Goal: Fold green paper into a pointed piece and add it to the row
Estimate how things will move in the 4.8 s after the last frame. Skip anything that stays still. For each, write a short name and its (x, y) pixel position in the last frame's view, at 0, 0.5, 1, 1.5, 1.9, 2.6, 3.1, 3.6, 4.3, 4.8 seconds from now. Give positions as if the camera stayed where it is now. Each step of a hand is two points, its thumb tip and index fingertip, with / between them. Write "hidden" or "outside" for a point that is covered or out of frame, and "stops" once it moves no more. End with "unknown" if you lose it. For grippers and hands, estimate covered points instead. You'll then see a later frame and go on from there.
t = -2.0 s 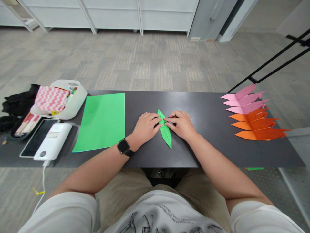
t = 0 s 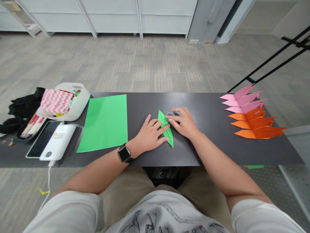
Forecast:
folded green paper piece: (166, 129) (166, 129) (166, 128) (166, 128) (166, 129) (166, 128) (166, 119) (165, 119) (166, 121) (166, 108)
left hand: (167, 139)/(169, 127) (163, 135)/(164, 128) (160, 133)/(163, 129) (162, 133)/(166, 127) (161, 126)/(163, 124) (162, 127)/(157, 109) (161, 124)/(160, 111) (161, 123)/(162, 122) (162, 121)/(157, 110) (167, 127)/(168, 116)
right hand: (170, 119)/(166, 117) (167, 123)/(164, 120) (167, 123)/(165, 120) (167, 123)/(165, 120) (167, 123)/(165, 120) (167, 123)/(166, 119) (173, 121)/(171, 122) (172, 123)/(172, 122) (168, 123)/(170, 123) (169, 121)/(169, 118)

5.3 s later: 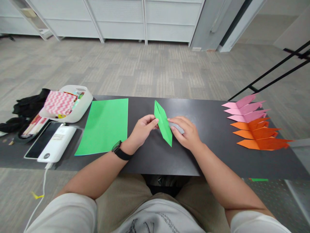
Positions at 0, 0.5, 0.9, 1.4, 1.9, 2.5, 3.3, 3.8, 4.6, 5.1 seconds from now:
folded green paper piece: (163, 124) (162, 134) (162, 135) (164, 129) (163, 132) (164, 123) stops
left hand: (159, 120)/(159, 121) (159, 129)/(161, 126) (158, 135)/(162, 135) (158, 131)/(161, 131) (160, 131)/(161, 132) (161, 131)/(161, 131) (160, 128)/(162, 125) stops
right hand: (173, 128)/(166, 121) (171, 133)/(164, 134) (170, 134)/(163, 133) (167, 134)/(165, 130) (167, 133)/(165, 132) (166, 131)/(165, 129) (166, 128)/(162, 123) (165, 127)/(162, 122) (165, 125)/(162, 122) (165, 127)/(162, 125)

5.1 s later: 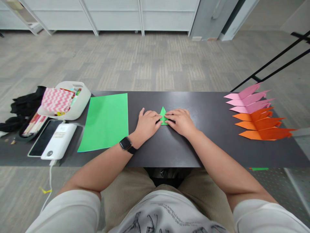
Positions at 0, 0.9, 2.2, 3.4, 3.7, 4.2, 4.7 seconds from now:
folded green paper piece: (163, 117) (164, 117) (166, 126) (166, 128) (166, 129) (165, 129) (168, 120)
left hand: (161, 121)/(163, 120) (162, 123)/(162, 120) (162, 123)/(159, 118) (164, 130)/(164, 123) (162, 130)/(162, 128) (161, 130)/(163, 130) (163, 131)/(165, 125)
right hand: (166, 121)/(163, 119) (166, 122)/(162, 118) (178, 128)/(169, 135) (167, 129)/(166, 123) (168, 129)/(166, 126) (170, 129)/(168, 129) (176, 115)/(173, 115)

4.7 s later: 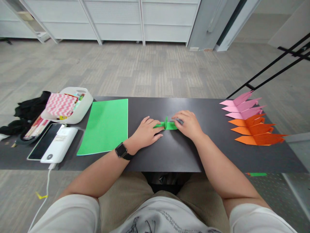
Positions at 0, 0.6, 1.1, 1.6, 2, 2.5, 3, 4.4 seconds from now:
folded green paper piece: (166, 125) (166, 124) (166, 125) (166, 126) (166, 128) (164, 129) (166, 137) (163, 133)
left hand: (162, 135)/(164, 130) (162, 135)/(166, 129) (163, 137)/(165, 130) (165, 138)/(169, 129) (166, 119)/(165, 114) (167, 120)/(164, 122) (173, 128)/(167, 130) (172, 126)/(169, 126)
right hand: (174, 120)/(171, 120) (169, 126)/(166, 127) (167, 131)/(168, 127) (169, 123)/(170, 124) (169, 125)/(170, 126) (175, 117)/(173, 117) (177, 119)/(176, 112) (175, 123)/(173, 114)

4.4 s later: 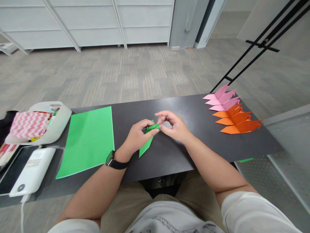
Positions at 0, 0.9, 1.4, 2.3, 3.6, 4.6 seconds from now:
right hand: (160, 126)/(156, 117) (160, 126)/(159, 129) (159, 126)/(157, 128) (159, 125)/(158, 126) (157, 124)/(158, 126) (154, 130)/(156, 131)

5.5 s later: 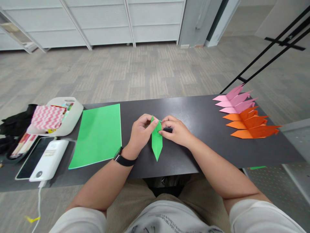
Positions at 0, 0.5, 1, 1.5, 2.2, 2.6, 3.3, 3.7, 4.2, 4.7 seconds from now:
folded green paper piece: (157, 138) (161, 130) (163, 124) (162, 126) (162, 126) (184, 116) (216, 95) (212, 99) stops
left hand: (158, 120)/(157, 125) (160, 124)/(157, 124) (158, 123)/(159, 118) (159, 125)/(158, 124) (162, 130)/(161, 120) (154, 118)/(155, 110) (157, 120)/(157, 113) stops
right hand: (160, 133)/(162, 133) (163, 125)/(165, 125) (166, 122)/(167, 122) (165, 126)/(166, 124) (164, 125)/(165, 123) (190, 113)/(191, 116) (223, 95)/(221, 99) (217, 100)/(215, 103) (215, 99)/(214, 101) (210, 101)/(218, 101)

